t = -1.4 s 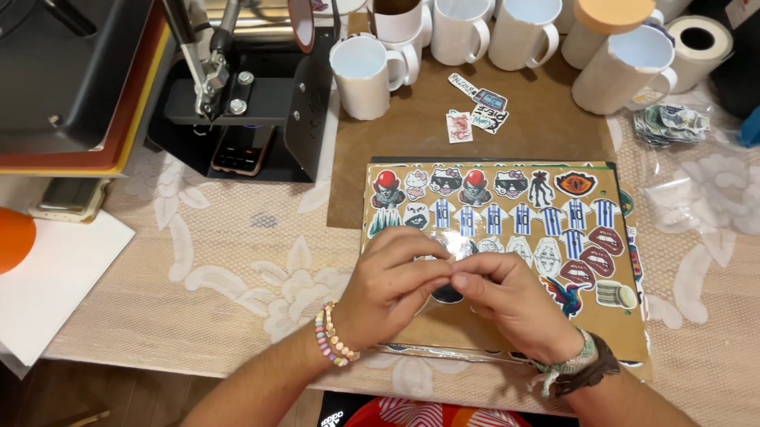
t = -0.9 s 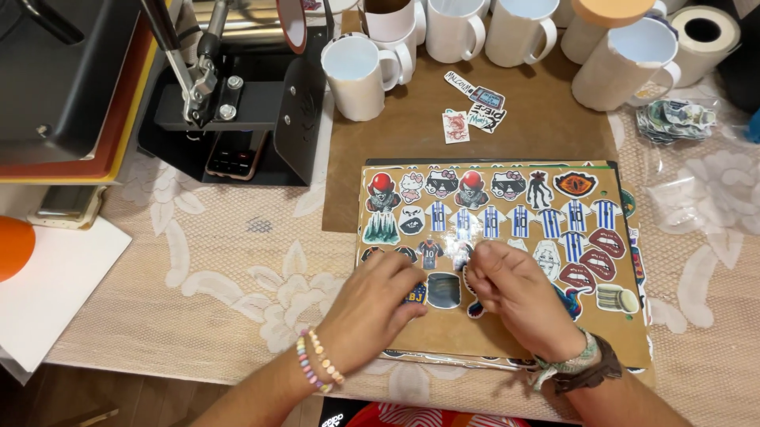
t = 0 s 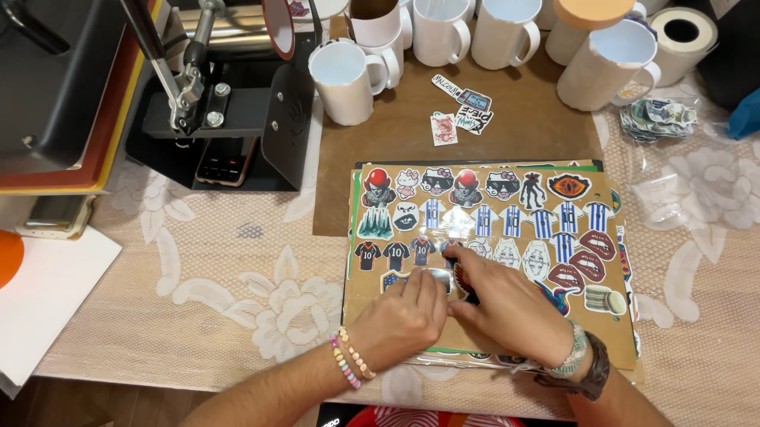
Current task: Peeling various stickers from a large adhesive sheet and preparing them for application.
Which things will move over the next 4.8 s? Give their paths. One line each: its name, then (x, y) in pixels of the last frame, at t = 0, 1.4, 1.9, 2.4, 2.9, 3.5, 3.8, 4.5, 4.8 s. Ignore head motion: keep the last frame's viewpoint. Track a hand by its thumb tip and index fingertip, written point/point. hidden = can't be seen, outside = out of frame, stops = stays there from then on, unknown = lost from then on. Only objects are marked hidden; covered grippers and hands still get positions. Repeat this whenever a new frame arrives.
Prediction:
dark rounded screen sticker: (438, 281) (432, 222) (447, 166) (458, 120) stops
blue and yellow CABJ shield sticker: (395, 286) (395, 286) (395, 286) (395, 286) (395, 286) (395, 286) (408, 286) (423, 278) (428, 273)
left hand: (441, 300)/(437, 280) (426, 227)/(431, 214) (460, 146)/(466, 128) (400, 321)/(404, 288) (394, 326)/(406, 299) (397, 306)/(407, 289) (392, 299)/(403, 284) (413, 281)/(422, 267) (421, 285)/(427, 265)
right hand: (452, 305)/(447, 254) (511, 227)/(499, 231) (513, 220)/(504, 206) (422, 315)/(420, 284) (423, 320)/(426, 256) (423, 319)/(429, 256) (422, 318)/(429, 255) (435, 291)/(433, 275) (439, 283)/(435, 273)

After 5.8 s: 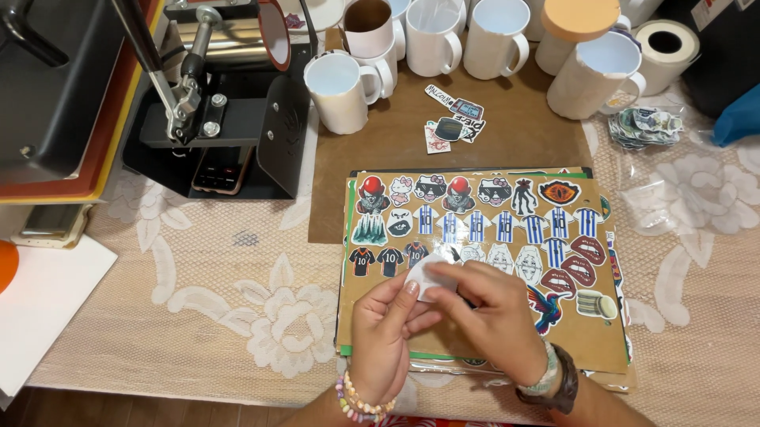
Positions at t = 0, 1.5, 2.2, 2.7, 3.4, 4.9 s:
blue and yellow CABJ shield sticker: (430, 276) (454, 119) stops
left hand: (417, 287)/(425, 270) (498, 253)/(507, 229) (505, 292)/(517, 269) (499, 278)/(509, 261) (478, 307)/(497, 290) (473, 327)/(473, 310)
right hand: (436, 290)/(432, 269) (536, 219)/(491, 215) (549, 220)/(483, 210) (556, 226)/(472, 220) (488, 301)/(476, 300) (498, 332)/(497, 318)

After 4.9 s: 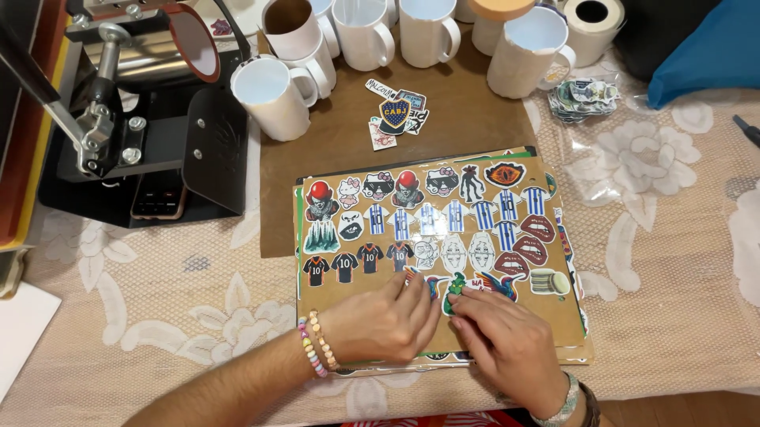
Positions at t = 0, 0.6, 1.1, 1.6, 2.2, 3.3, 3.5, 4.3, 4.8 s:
orange-winged hummingbird sticker: (430, 286) (432, 282) (429, 281) (424, 290) (420, 294) (394, 112) stops
left hand: (430, 321)/(430, 303) (429, 303)/(420, 297) (419, 289)/(419, 285) (418, 298)/(428, 291) (418, 297)/(427, 300) (457, 285)/(449, 254) (466, 318)/(468, 267) (457, 298)/(465, 269) (455, 301)/(459, 282)
right hand: (455, 322)/(453, 307) (454, 320)/(453, 307) (454, 317)/(452, 303) (428, 306)/(434, 293) (434, 293)/(438, 296) (530, 290)/(520, 281) (520, 298)/(513, 275) (513, 303)/(522, 301) (507, 264)/(490, 251)

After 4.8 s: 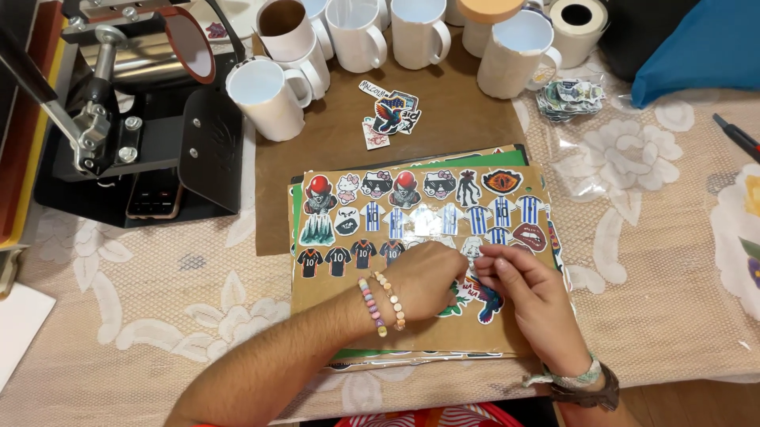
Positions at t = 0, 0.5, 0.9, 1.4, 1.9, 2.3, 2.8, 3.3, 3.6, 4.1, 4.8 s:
green cartoon sticker with red lettering: (455, 300) (451, 306) (428, 347) (416, 342) (414, 335) (415, 323) (388, 129) stops
blue and red hummingbird sticker: (488, 300) (488, 300) (488, 300) (488, 300) (488, 300) (488, 300) (488, 300) (488, 300) (488, 300) (471, 287) (500, 294)
left hand: (449, 301)/(452, 282) (457, 311)/(449, 310) (411, 379)/(412, 361) (396, 375)/(402, 357) (393, 370)/(402, 349) (397, 348)/(401, 334) (387, 121)/(389, 119) (476, 327)/(471, 294) (486, 331)/(480, 310) (488, 330)/(490, 309) (496, 330)/(497, 314)
right hand: (499, 263)/(482, 251) (485, 266)/(479, 248) (449, 359)/(443, 343) (430, 347)/(435, 338) (435, 345)/(419, 335) (472, 310)/(468, 309) (519, 307)/(530, 298) (527, 272)/(533, 266) (504, 267)/(513, 265) (502, 268)/(511, 261) (502, 266)/(509, 260)

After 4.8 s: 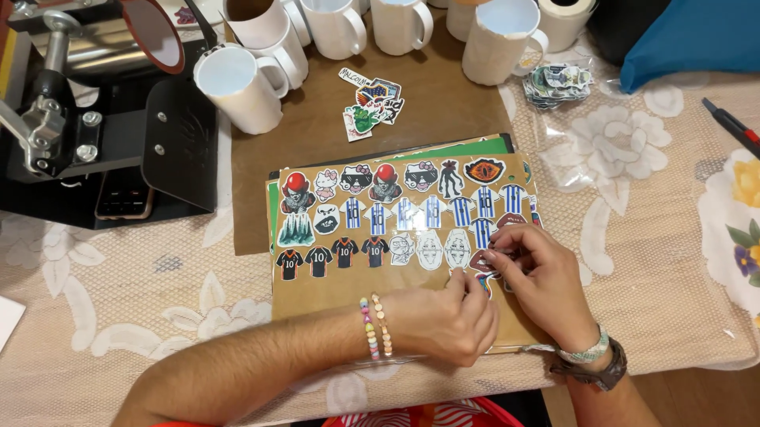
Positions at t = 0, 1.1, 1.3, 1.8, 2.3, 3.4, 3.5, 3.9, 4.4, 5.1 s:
blue and red hummingbird sticker: (484, 285) hidden hidden (413, 267) (402, 273) (387, 66) (384, 70) (374, 88) stops
left hand: (483, 321)/(484, 303) (462, 278)/(461, 285) (458, 268)/(463, 263) (409, 273)/(425, 258) (391, 291)/(400, 270) (362, 86)/(373, 80) (376, 90)/(376, 88) (369, 234)/(363, 210) (419, 356)/(444, 335) (384, 348)/(383, 328)
right hand: (489, 255)/(496, 247) (496, 243)/(504, 245) (497, 244)/(505, 248) (431, 286)/(434, 273) (405, 279)/(410, 282) (556, 276)/(545, 266) (559, 273)/(556, 270) (580, 256)/(578, 249) (439, 364)/(439, 354) (390, 348)/(383, 337)

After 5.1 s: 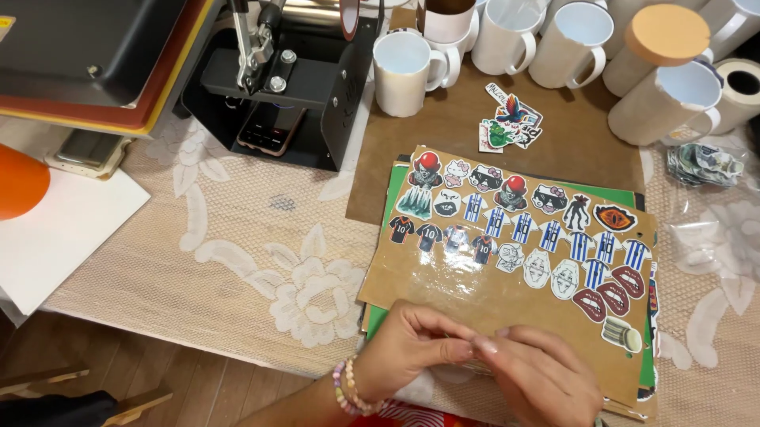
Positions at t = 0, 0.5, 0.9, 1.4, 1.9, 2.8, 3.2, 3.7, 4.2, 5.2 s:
pale ribbed cup sticker: (621, 334) (621, 334) (621, 334) (621, 334) (614, 332) (632, 342) (581, 311) (576, 312) (575, 285) (510, 133)
left hand: (472, 354)/(475, 336) (259, 214)/(259, 199) (232, 200)/(230, 193) (210, 187)/(218, 173) outside/(579, 365) (592, 374)/(596, 333) (564, 314)/(570, 327) (566, 317)/(572, 325) (559, 286)/(554, 286) (614, 351)/(621, 336)
right hand: (489, 356)/(484, 344) (639, 321)/(661, 302) (683, 325)/(696, 314) (631, 351)/(642, 333) (602, 350)/(610, 327) (647, 343)/(636, 338) (586, 320)/(596, 314) (588, 322)/(584, 316) (634, 327)/(638, 323) (635, 354)/(640, 335)

